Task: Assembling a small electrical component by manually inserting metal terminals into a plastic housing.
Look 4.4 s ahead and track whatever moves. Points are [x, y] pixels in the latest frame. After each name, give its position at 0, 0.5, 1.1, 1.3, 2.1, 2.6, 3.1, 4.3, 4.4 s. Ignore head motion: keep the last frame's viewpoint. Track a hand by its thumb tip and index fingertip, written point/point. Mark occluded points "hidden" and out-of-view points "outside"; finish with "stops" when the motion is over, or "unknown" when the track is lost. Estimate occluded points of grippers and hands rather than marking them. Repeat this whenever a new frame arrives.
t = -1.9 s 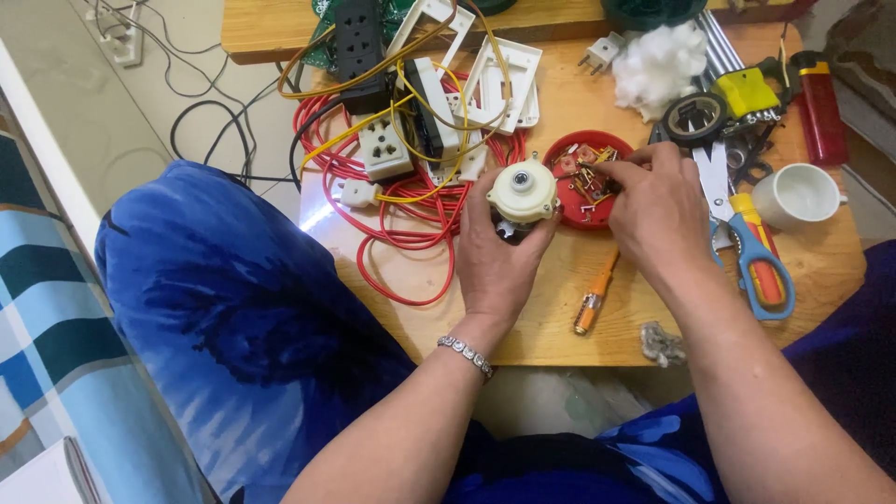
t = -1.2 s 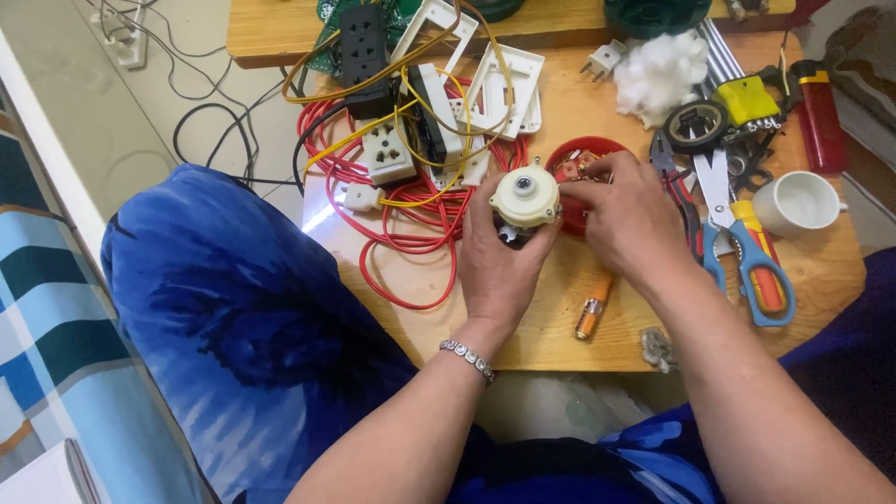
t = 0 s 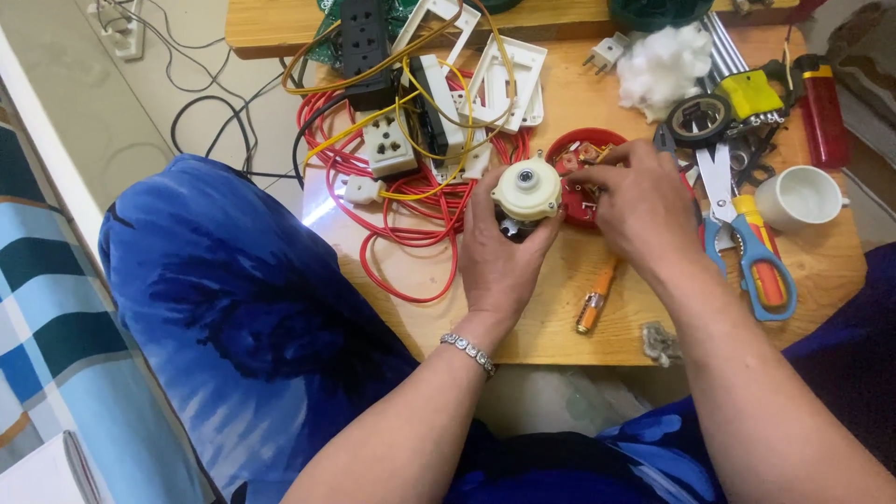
right hand: [613, 191]/[578, 180] [583, 196]/[576, 188] [581, 196]/[576, 191] [587, 197]/[584, 188] [575, 184]/[570, 177] [584, 184]/[583, 176] [584, 191]/[559, 171] [585, 218]/[563, 200] [580, 221]/[563, 205]

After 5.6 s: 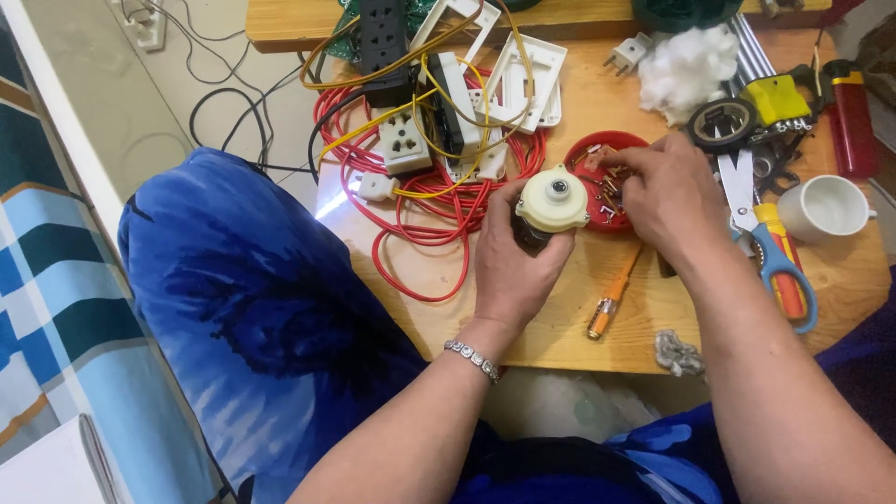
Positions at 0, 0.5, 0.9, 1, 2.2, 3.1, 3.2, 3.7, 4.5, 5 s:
right hand: [639, 172]/[612, 165] [650, 178]/[620, 180] [659, 187]/[637, 177] [658, 187]/[636, 176] [658, 194]/[614, 202] [672, 194]/[639, 205] [666, 200]/[625, 208] [681, 197]/[644, 192] [627, 213]/[629, 203] [623, 211]/[632, 207]

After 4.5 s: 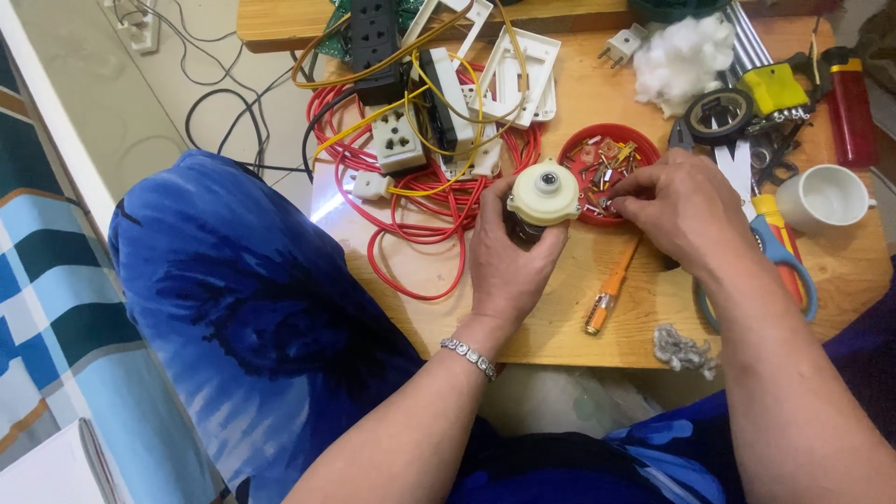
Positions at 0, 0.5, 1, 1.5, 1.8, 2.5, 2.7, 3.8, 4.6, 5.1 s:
small silver screw: [606, 203] [604, 203] [583, 203] [594, 201] [585, 204] [584, 205] [579, 207] hidden hidden hidden
right hand: [621, 205]/[623, 194] [616, 202]/[626, 199] [600, 203]/[598, 200] [615, 194]/[606, 193] [604, 204]/[598, 199] [601, 203]/[595, 198] [596, 202]/[591, 200] [594, 202]/[582, 201] [615, 197]/[612, 173] [643, 188]/[620, 171]

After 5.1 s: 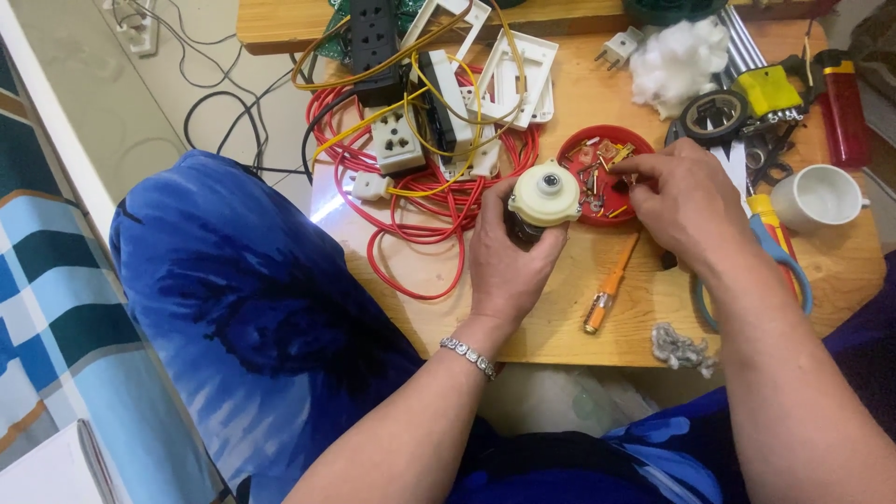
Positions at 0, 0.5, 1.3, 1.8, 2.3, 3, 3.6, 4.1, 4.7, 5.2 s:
right hand: [641, 190]/[618, 173] [660, 174]/[642, 167] [673, 175]/[631, 163] [672, 166]/[644, 154] [683, 166]/[643, 162] [642, 166]/[604, 160] [642, 178]/[604, 161] [607, 185]/[584, 179] [650, 188]/[604, 192] [652, 199]/[611, 209]

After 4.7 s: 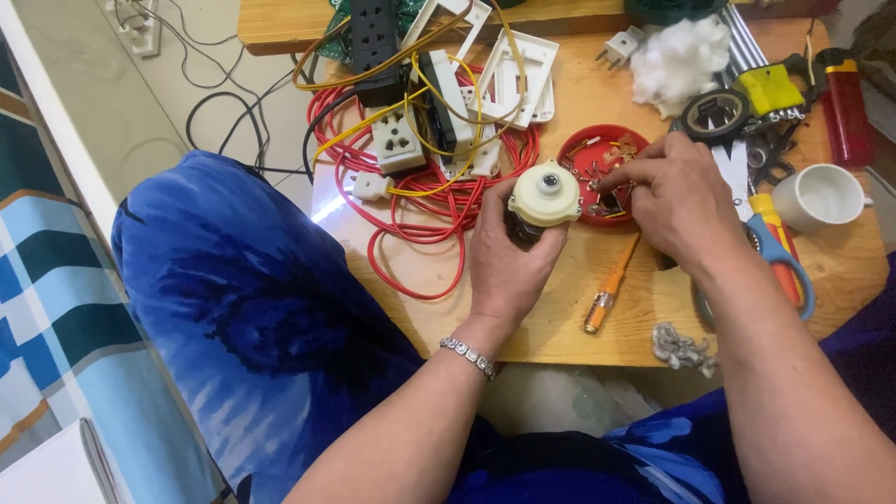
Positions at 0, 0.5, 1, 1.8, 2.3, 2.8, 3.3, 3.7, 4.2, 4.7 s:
right hand: [653, 187]/[607, 191] [655, 198]/[614, 208] [677, 183]/[636, 181] [674, 189]/[630, 189] [683, 180]/[643, 184] [671, 184]/[629, 177] [668, 173]/[632, 173] [676, 176]/[644, 180] [640, 172]/[598, 174] [640, 183]/[603, 184]

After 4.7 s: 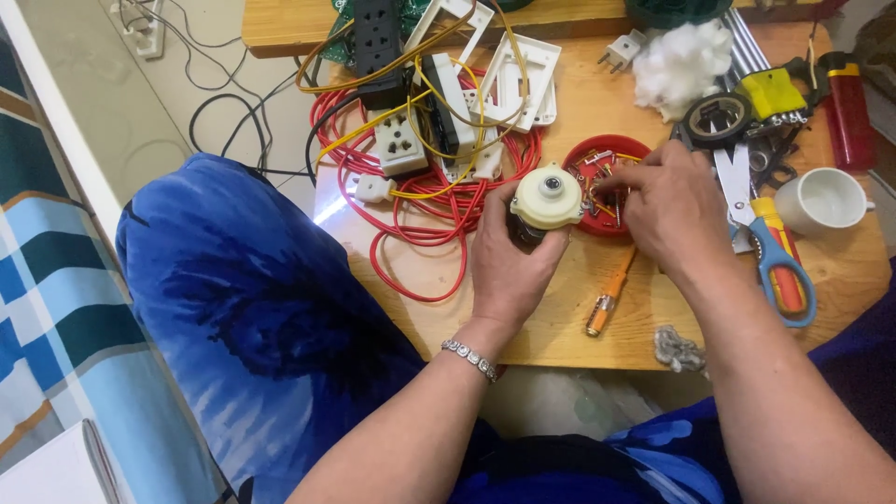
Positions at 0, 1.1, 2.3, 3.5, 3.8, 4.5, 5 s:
small motor with round cream plastic housing: [546, 200] [547, 201] [543, 199] [549, 204] [556, 210] stops
small shiny metal terminal: hidden hidden hidden [596, 166] [587, 169] [578, 171] [581, 164]
right hand: [641, 186]/[603, 187] [653, 174]/[619, 165] [645, 184]/[614, 174] [605, 165]/[600, 173] [595, 172]/[590, 174] [588, 176]/[599, 182] [589, 167]/[597, 177]

